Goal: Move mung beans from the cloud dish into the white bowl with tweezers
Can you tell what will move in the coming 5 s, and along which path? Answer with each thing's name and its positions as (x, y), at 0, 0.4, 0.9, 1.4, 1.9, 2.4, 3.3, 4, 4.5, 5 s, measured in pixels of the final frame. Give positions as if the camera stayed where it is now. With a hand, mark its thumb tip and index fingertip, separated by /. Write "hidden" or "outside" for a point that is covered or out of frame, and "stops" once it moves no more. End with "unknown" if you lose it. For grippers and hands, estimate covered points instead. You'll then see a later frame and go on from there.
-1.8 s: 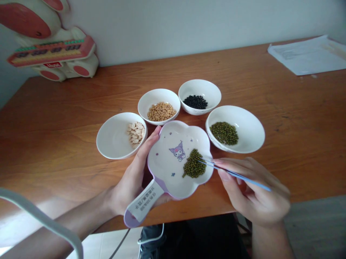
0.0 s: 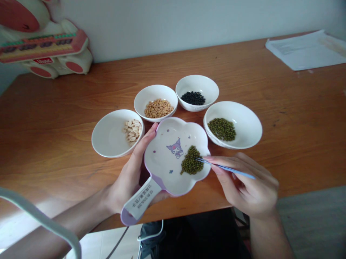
blue tweezers: (226, 168) (226, 168) (233, 171) (234, 170) (234, 168) (229, 168) (229, 168) (236, 170) (241, 171) (227, 168)

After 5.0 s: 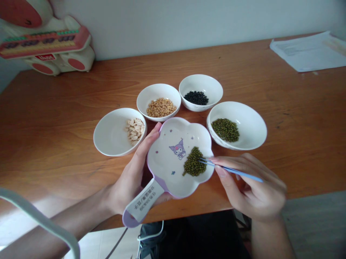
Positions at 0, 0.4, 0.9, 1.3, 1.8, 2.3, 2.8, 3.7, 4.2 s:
blue tweezers: (231, 170) (230, 170) (230, 171) (231, 170) (294, 165) (235, 171) (232, 170) (230, 168) (293, 167)
right hand: (218, 166)/(212, 162) (217, 167)/(210, 161) (218, 167)/(211, 163) (218, 166)/(211, 161) (228, 182)/(235, 168) (220, 168)/(216, 162) (219, 166)/(213, 161) (218, 164)/(211, 161) (265, 159)/(278, 147)

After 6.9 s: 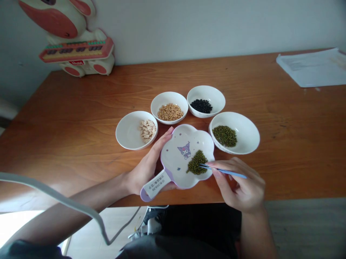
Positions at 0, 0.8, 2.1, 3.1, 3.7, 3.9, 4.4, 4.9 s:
blue tweezers: (223, 171) (232, 173) (228, 175) (267, 179) (226, 176) stops
right hand: (214, 170)/(209, 166) (219, 170)/(215, 164) (216, 172)/(211, 169) (244, 170)/(242, 165) (216, 173)/(210, 169) (215, 173)/(209, 168) (212, 173)/(206, 167) (215, 173)/(209, 167)

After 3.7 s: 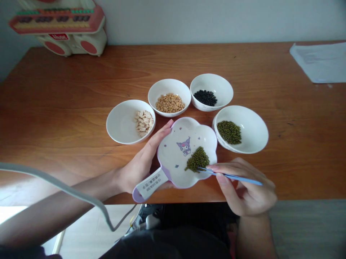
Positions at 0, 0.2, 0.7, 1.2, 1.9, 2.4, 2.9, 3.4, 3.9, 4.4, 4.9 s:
blue tweezers: (230, 176) (228, 175) (227, 176) (230, 176) (232, 175) (287, 172) (231, 174) (250, 178) (230, 173) (236, 174) (278, 174)
right hand: (217, 172)/(213, 168) (216, 171)/(211, 167) (213, 171)/(209, 166) (216, 171)/(211, 166) (217, 171)/(214, 166) (252, 169)/(257, 158) (218, 169)/(214, 166) (229, 169)/(225, 165) (215, 169)/(211, 163) (221, 170)/(217, 164) (252, 164)/(256, 154)

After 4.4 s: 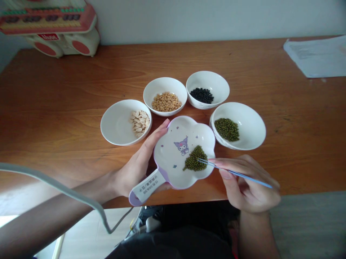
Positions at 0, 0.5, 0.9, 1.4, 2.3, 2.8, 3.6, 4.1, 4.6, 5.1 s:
blue tweezers: (235, 173) (277, 170) (230, 168) (233, 170) (230, 168) (252, 174) (234, 171) (229, 170) (228, 168) (231, 167)
right hand: (220, 168)/(216, 163) (250, 161)/(254, 151) (218, 166)/(213, 160) (220, 166)/(215, 162) (217, 165)/(213, 161) (232, 165)/(230, 160) (220, 166)/(218, 165) (218, 165)/(214, 163) (215, 164)/(212, 161) (218, 164)/(216, 162)

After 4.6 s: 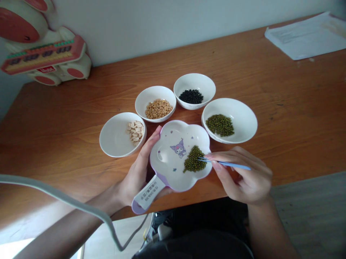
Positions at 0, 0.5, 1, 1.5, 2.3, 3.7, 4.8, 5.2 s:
blue tweezers: (224, 163) (227, 162) (225, 163) (228, 163) (275, 157) (231, 168) (220, 166) (222, 160)
white and purple cloud-shaped dish with handle: (180, 155) (180, 155) (180, 156) (180, 156) (182, 157) (186, 160) (185, 157) (185, 157)
left hand: (178, 202)/(158, 135) (178, 200)/(158, 136) (178, 202)/(158, 135) (179, 197)/(158, 136) (179, 196)/(159, 132) (171, 186)/(174, 148) (175, 185)/(178, 146) (173, 183)/(177, 147)
right hand: (213, 161)/(207, 159) (215, 160)/(211, 159) (213, 161)/(209, 159) (216, 160)/(210, 159) (252, 152)/(257, 140) (222, 167)/(213, 167) (219, 163)/(211, 166) (219, 159)/(213, 162)

